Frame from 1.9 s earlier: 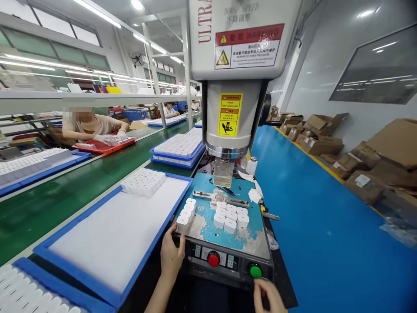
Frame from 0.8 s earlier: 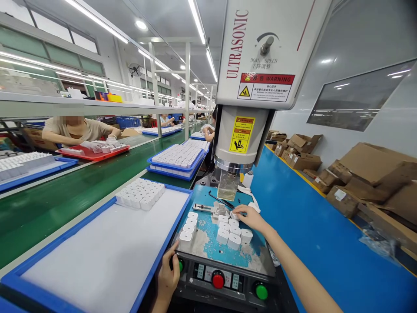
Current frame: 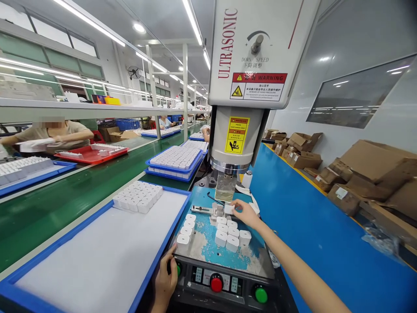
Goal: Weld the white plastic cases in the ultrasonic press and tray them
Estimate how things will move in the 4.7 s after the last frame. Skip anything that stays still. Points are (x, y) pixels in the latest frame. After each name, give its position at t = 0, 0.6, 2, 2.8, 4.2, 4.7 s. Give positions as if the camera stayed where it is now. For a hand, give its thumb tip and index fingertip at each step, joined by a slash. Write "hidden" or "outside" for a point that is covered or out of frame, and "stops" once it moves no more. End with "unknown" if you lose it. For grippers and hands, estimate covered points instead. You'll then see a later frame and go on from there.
white plastic case: (229, 209) (226, 208) (238, 245) (248, 311) outside (247, 312)
left hand: (174, 261)/(175, 254) (175, 262)/(176, 256) (193, 279)/(192, 266) outside/(251, 297) outside/(257, 300) outside/(251, 293)
right hand: (234, 209)/(230, 207) (229, 209)/(227, 209) (243, 238)/(239, 235) outside/(254, 306) outside outside

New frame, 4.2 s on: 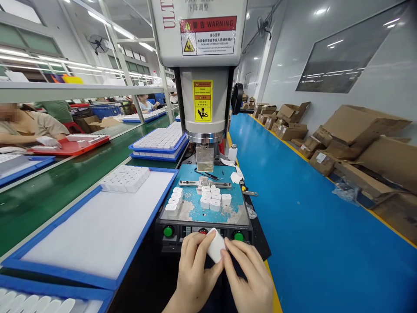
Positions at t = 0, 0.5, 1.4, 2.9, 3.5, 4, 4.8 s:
white plastic case: (216, 246) (215, 244) (218, 252) (218, 259) (219, 261) (219, 264) (224, 266)
left hand: (218, 249)/(217, 232) (215, 247)/(214, 230) (223, 269)/(213, 238) (219, 261)/(223, 243) (221, 266)/(220, 247) (227, 292)/(219, 259) (234, 294)/(224, 260)
right hand: (228, 255)/(225, 243) (225, 259)/(221, 242) (227, 248)/(221, 239) (221, 254)/(217, 234) (222, 253)/(215, 238) (220, 254)/(214, 245) (227, 254)/(218, 245)

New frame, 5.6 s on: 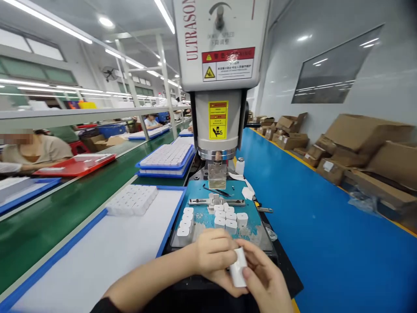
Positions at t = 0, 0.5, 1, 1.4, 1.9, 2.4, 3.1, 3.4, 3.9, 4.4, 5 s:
white plastic case: (238, 267) (222, 254) (224, 257) (227, 261) (227, 270) (226, 269) (227, 271) (227, 269) (227, 268) (226, 263) (222, 264)
left hand: (255, 308)/(239, 266) (227, 269)/(220, 251) (231, 284)/(228, 248) (229, 286)/(224, 245) (226, 305)/(223, 251) (228, 307)/(224, 251) (229, 312)/(224, 254) (228, 307)/(222, 251) (228, 306)/(221, 251) (230, 298)/(228, 252) (218, 305)/(221, 254)
right hand: (242, 263)/(236, 242) (224, 253)/(222, 235) (229, 259)/(223, 239) (232, 264)/(228, 249) (229, 276)/(226, 264) (234, 279)/(230, 264) (232, 278)/(229, 265) (233, 278)/(233, 265) (238, 281)/(233, 261) (236, 287)/(239, 249) (227, 287)/(231, 263)

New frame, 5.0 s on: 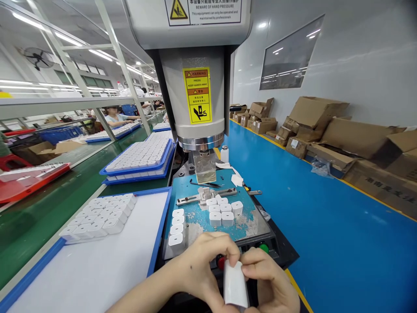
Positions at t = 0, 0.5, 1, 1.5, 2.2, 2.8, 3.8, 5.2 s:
white plastic case: (235, 283) (237, 289) (237, 291) (238, 291) (241, 291) (245, 269) (241, 253) (238, 240)
left hand: outside/(230, 268) outside/(232, 274) outside/(237, 276) outside/(234, 269) (236, 277)/(249, 268) (241, 302)/(227, 261) (240, 264)/(232, 261) (235, 249)/(234, 246)
right hand: outside/(246, 278) (246, 312)/(249, 286) outside/(249, 285) (248, 311)/(248, 286) outside/(252, 282) (255, 290)/(259, 258) (255, 251)/(248, 241) (247, 254)/(240, 234)

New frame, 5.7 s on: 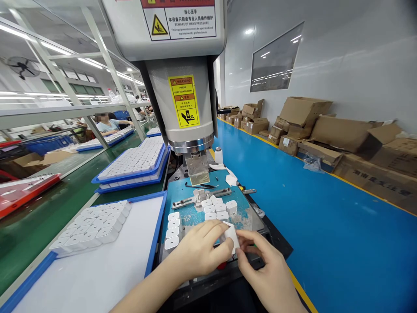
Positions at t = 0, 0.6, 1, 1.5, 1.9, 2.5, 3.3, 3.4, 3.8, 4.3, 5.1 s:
white plastic case: (231, 238) (232, 241) (231, 239) (229, 237) (230, 238) (228, 233) (239, 261) (240, 263) (240, 253) (232, 246) (234, 244)
left hand: (227, 244)/(226, 245) (230, 250)/(227, 242) (229, 250)/(227, 242) (228, 246)/(225, 241) (228, 246)/(225, 244) (228, 244)/(222, 242) (244, 283)/(239, 251) (243, 284)/(237, 259) (237, 272)/(234, 261) (244, 263)/(231, 240) (241, 264)/(226, 239)
right hand: (239, 248)/(233, 233) (243, 247)/(237, 225) (240, 249)/(234, 229) (241, 250)/(236, 243) (247, 243)/(245, 246) (262, 237)/(257, 225) (248, 241)/(226, 226) (248, 243)/(227, 225) (237, 249)/(236, 219) (231, 252)/(231, 221) (240, 228)/(227, 227)

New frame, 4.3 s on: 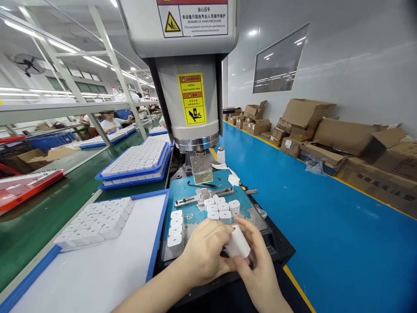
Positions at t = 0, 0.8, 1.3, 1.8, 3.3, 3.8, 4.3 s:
white plastic case: (237, 243) (239, 241) (234, 201) (211, 191) (204, 194) stops
left hand: (249, 260)/(236, 237) (246, 261)/(231, 236) (212, 219)/(217, 207) (224, 232)/(222, 232) stops
right hand: (237, 248)/(236, 218) (245, 226)/(231, 224) (232, 201)/(234, 195) (212, 190)/(210, 187) (214, 195)/(215, 196) (207, 187)/(211, 186) (206, 191)/(208, 192)

